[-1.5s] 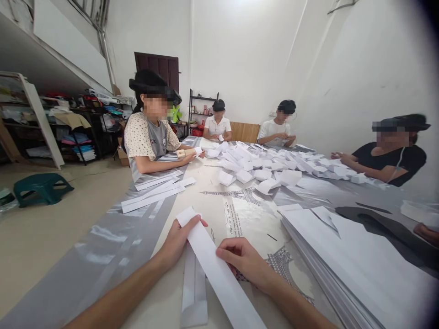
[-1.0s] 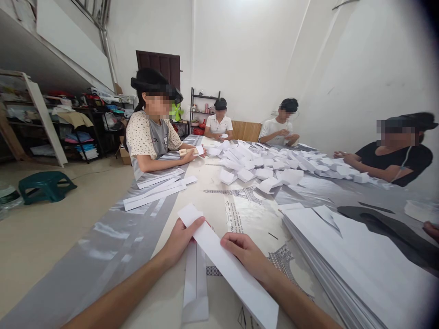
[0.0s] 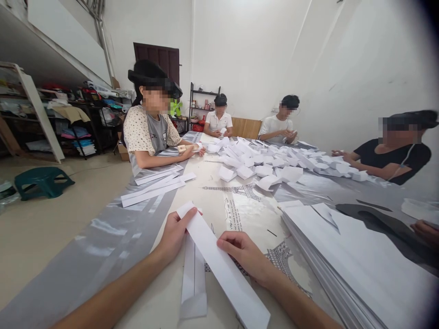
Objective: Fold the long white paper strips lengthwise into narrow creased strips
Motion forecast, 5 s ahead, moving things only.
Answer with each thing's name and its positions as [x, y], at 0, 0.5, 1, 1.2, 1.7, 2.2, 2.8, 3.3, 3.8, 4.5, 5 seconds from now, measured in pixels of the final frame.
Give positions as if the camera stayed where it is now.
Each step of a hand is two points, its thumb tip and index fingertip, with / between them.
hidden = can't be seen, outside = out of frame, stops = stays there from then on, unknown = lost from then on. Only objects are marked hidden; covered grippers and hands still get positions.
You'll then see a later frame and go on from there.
long white folded paper strip: [217, 260] [216, 261] [214, 263] [215, 264] [215, 264] [216, 256] [216, 254] [216, 251] [212, 242] [204, 232] [198, 225]
left hand: [197, 209]/[201, 216] [198, 210]/[200, 218] [198, 210]/[200, 221] [198, 210]/[200, 221] [200, 211]/[200, 223] [214, 231]/[209, 234] [210, 225]/[200, 240] [213, 229]/[203, 242] [212, 230]/[199, 246] [199, 212]/[193, 230] [191, 206]/[185, 221]

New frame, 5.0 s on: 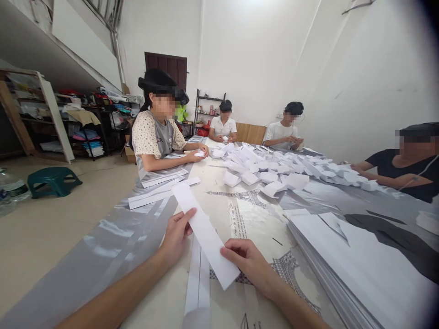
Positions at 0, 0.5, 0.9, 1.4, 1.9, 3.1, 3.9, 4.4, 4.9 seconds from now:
long white folded paper strip: [203, 229] [199, 221] [194, 215] [199, 211] [206, 214] [214, 223] stops
left hand: [197, 210]/[191, 225] [205, 219]/[201, 232] [209, 222]/[210, 226] [212, 227]/[214, 215] [206, 215]/[209, 229] [217, 238]/[219, 235] [218, 241]/[218, 231] stops
right hand: [221, 248]/[223, 264] [224, 241]/[221, 257] [217, 260]/[217, 230] [220, 249]/[215, 234] [227, 239]/[215, 254] [226, 242]/[220, 249] [225, 242]/[221, 247] [225, 242]/[222, 248] [224, 243]/[223, 252]

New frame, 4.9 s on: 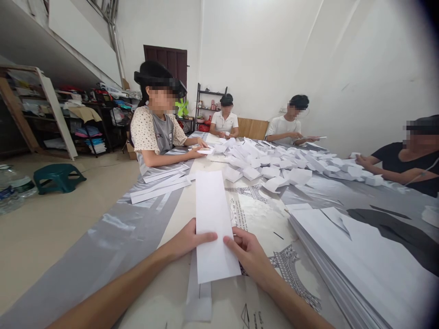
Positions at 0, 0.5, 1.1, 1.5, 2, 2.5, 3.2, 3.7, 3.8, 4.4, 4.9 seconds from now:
long white folded paper strip: [214, 220] [214, 220] [214, 222] [214, 222] [214, 222] [216, 215] [216, 240] [213, 237] [213, 232] [208, 242] [216, 263]
left hand: [218, 235]/[218, 224] [219, 234]/[219, 225] [219, 235]/[219, 225] [219, 235]/[219, 224] [219, 235]/[218, 225] [213, 219]/[213, 227] [219, 224]/[222, 234] [214, 219]/[210, 231] [209, 214]/[207, 224] [189, 197]/[189, 197] [210, 216]/[212, 224]
right hand: [225, 236]/[224, 245] [225, 237]/[225, 246] [225, 237]/[228, 248] [225, 237]/[226, 247] [225, 238]/[226, 249] [227, 236]/[228, 247] [224, 237]/[216, 224] [221, 243]/[228, 255] [220, 244]/[231, 258] [224, 262]/[243, 271] [221, 255]/[229, 267]

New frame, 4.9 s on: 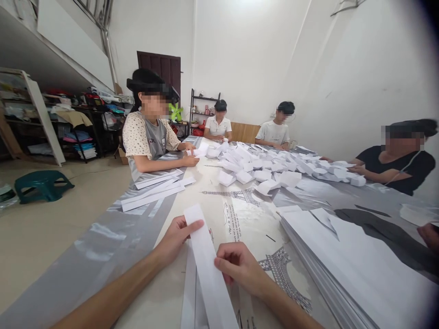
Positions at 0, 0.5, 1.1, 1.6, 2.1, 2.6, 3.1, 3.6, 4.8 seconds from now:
long white folded paper strip: [209, 270] [216, 276] [218, 274] [214, 259] [210, 248] [208, 247] [205, 239] [206, 242] [194, 219]
left hand: [203, 221]/[205, 229] [190, 208]/[191, 215] [199, 217]/[195, 228] [190, 208]/[200, 209] [200, 218]/[205, 218] [197, 214]/[203, 215] [196, 214]/[200, 218] [200, 218]/[205, 217] [191, 210]/[195, 211]
right hand: [213, 261]/[222, 274] [223, 269]/[234, 276] [222, 267]/[232, 274] [216, 244]/[220, 259] [213, 250]/[210, 238] [214, 249]/[217, 243] [217, 244]/[222, 244] [214, 244]/[214, 251] [223, 239]/[216, 235]

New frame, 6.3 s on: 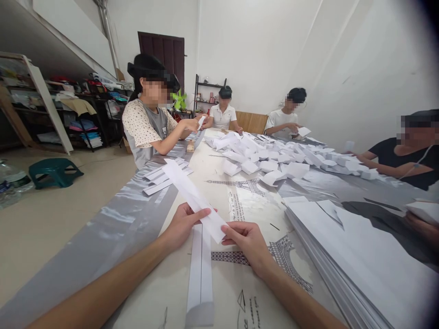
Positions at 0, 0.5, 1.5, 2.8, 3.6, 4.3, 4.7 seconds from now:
left hand: [210, 210]/[214, 209] [210, 209]/[214, 209] [211, 210]/[211, 208] [219, 217]/[219, 222] [219, 218]/[219, 222] [219, 220]/[219, 224] [220, 223]/[218, 223]
right hand: [223, 225]/[216, 226] [223, 230]/[220, 218] [227, 223]/[225, 225] [226, 223]/[231, 222] [225, 225]/[225, 228] [223, 228]/[225, 230] [221, 230]/[224, 234]

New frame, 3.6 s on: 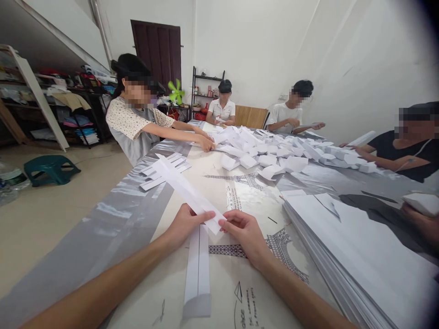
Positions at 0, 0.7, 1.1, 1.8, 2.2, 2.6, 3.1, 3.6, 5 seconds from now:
long white folded paper strip: [191, 196] [190, 194] [191, 193] [190, 193] [192, 190] [195, 192] [194, 189] [200, 186] [241, 195]
left hand: [216, 212]/[216, 217] [216, 214]/[216, 218] [217, 217]/[215, 217] [214, 208]/[215, 213] [216, 213]/[214, 220] [214, 208]/[212, 220] [214, 208]/[215, 218] [216, 211]/[217, 224] [221, 222]/[217, 232]
right hand: [221, 220]/[222, 222] [220, 222]/[222, 224] [218, 224]/[221, 228] [217, 226]/[221, 233] [216, 229]/[219, 233] [215, 230]/[217, 234] [214, 231]/[213, 236] [214, 228]/[217, 238] [231, 209]/[232, 223]

